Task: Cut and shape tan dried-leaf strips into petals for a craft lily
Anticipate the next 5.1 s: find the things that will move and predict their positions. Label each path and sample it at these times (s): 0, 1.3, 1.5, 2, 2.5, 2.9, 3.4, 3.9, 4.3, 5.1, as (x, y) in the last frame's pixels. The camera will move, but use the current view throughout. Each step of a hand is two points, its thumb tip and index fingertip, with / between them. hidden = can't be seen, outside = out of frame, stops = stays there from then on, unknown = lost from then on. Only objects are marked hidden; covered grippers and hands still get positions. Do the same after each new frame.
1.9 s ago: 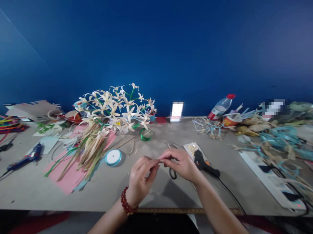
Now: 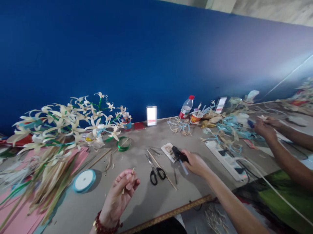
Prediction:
black hot glue gun: (179, 155) (155, 178) (154, 178) (154, 178) (155, 178) (154, 179) (155, 179) (171, 165) (181, 158) (179, 162)
thin rolled tan leaf stem: (133, 173) (132, 172) (132, 172) (132, 172) (132, 172) (132, 172) (132, 172) (130, 171) (128, 171) (126, 171)
left hand: (131, 174)/(132, 174) (130, 174)/(132, 173) (129, 174)/(131, 173) (130, 174)/(132, 173) (130, 174)/(132, 173) (130, 174)/(132, 174) (129, 174)/(131, 174) (128, 173)/(128, 175) (126, 173)/(127, 175) (123, 174)/(125, 171)
right hand: (184, 161)/(180, 154) (155, 181)/(154, 181) (154, 182)/(154, 181) (154, 181)/(154, 181) (154, 182)/(155, 182) (155, 182)/(155, 182) (156, 181)/(156, 181) (169, 168)/(169, 163) (184, 162)/(184, 156) (145, 174)/(142, 177)

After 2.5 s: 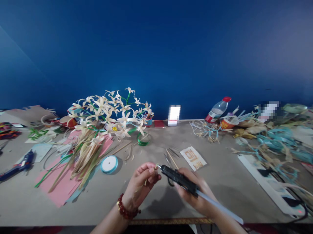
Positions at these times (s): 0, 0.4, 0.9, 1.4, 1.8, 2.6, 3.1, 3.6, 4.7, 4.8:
black hot glue gun: (180, 180) (180, 181) (181, 180) (198, 171) (205, 166) (206, 169) stops
thin rolled tan leaf stem: (156, 168) (156, 168) (156, 168) (154, 166) (151, 166) (149, 165) (143, 164) (147, 176) (153, 178) (154, 178)
left hand: (154, 169)/(155, 169) (154, 169)/(155, 169) (153, 169)/(155, 170) (152, 167)/(151, 170) (150, 167)/(150, 169) (146, 167)/(147, 165) (140, 166)/(141, 163) (146, 178)/(147, 177) (151, 179)/(152, 182) (152, 180)/(153, 182)
right hand: (177, 183)/(178, 184) (177, 184)/(178, 184) (180, 183)/(179, 183) (193, 173)/(193, 168) (208, 171)/(209, 165) (167, 173)/(164, 175) (180, 174)/(179, 176) (174, 172)/(179, 180) (161, 175)/(156, 176) (161, 175)/(156, 176)

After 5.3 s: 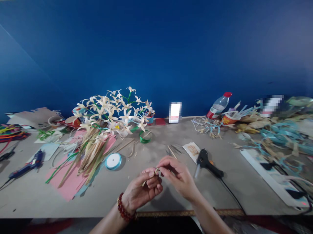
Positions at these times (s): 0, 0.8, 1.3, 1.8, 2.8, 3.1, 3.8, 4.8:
thin rolled tan leaf stem: (157, 171) (158, 171) (158, 168) (162, 175) (162, 175) (165, 180) (167, 182) (166, 176)
left hand: (154, 173)/(155, 174) (155, 173)/(156, 171) (153, 174)/(155, 168) (159, 179)/(160, 177) (156, 180)/(162, 177) (159, 185)/(163, 185) (159, 189)/(166, 185) (161, 181)/(164, 179)
right hand: (163, 168)/(158, 171) (165, 166)/(162, 166) (167, 170)/(164, 170) (170, 173)/(169, 175) (169, 174)/(168, 175) (172, 178)/(172, 181) (176, 181)/(173, 179) (173, 175)/(171, 177)

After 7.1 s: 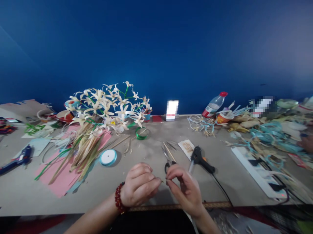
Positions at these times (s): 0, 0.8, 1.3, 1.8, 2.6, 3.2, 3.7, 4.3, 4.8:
thin rolled tan leaf stem: (162, 181) (155, 182) (153, 181) (155, 184) (157, 188) (158, 189) (158, 189) (149, 168) (150, 169)
left hand: (156, 185)/(160, 183) (149, 184)/(153, 183) (148, 186)/(152, 182) (149, 187)/(152, 183) (151, 191)/(157, 188) (152, 194)/(158, 190) (152, 192)/(158, 189) (148, 170)/(149, 171) (153, 167)/(150, 173)
right hand: (169, 179)/(170, 182) (176, 150)/(176, 152) (178, 150)/(177, 151) (177, 151)/(173, 150) (168, 179)/(166, 185) (170, 179)/(166, 185) (170, 180)/(166, 185) (170, 156)/(167, 155) (163, 165)/(158, 161)

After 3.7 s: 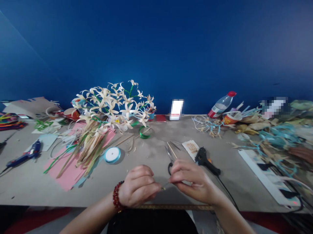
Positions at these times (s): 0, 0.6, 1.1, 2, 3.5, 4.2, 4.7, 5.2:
thin rolled tan leaf stem: (163, 189) (154, 168) (155, 168) (160, 171) (161, 166) (158, 163) (134, 142) (137, 145)
left hand: (156, 191)/(163, 189) (152, 169)/(153, 170) (158, 166)/(154, 172) (161, 171)/(158, 177) (156, 169)/(156, 169) (156, 166)/(157, 168) (135, 147)/(135, 148) (136, 140)/(135, 142)
right hand: (175, 180)/(171, 185) (175, 156)/(171, 155) (167, 165)/(163, 161) (162, 175)/(159, 170) (162, 166)/(163, 167) (159, 166)/(160, 161) (156, 178)/(156, 183) (156, 179)/(157, 184)

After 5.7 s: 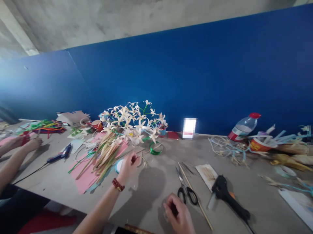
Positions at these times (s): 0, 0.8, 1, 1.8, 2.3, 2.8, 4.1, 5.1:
tan dried-leaf petal strip: (140, 160) (140, 160) (140, 160) (140, 160) (141, 159) (152, 166) (200, 167) (179, 181)
left hand: (140, 158)/(138, 162) (149, 190)/(157, 183) (113, 164)/(116, 157) (120, 162)/(124, 159) (137, 165)/(138, 166) (148, 175)/(148, 178) (158, 172)/(159, 174) (166, 188)/(165, 189)
right hand: (166, 204)/(168, 211) (156, 189)/(148, 177) (167, 162)/(166, 166) (164, 181)/(166, 186) (161, 192)/(161, 195) (156, 178)/(155, 178) (205, 170)/(204, 170) (178, 180)/(172, 179)

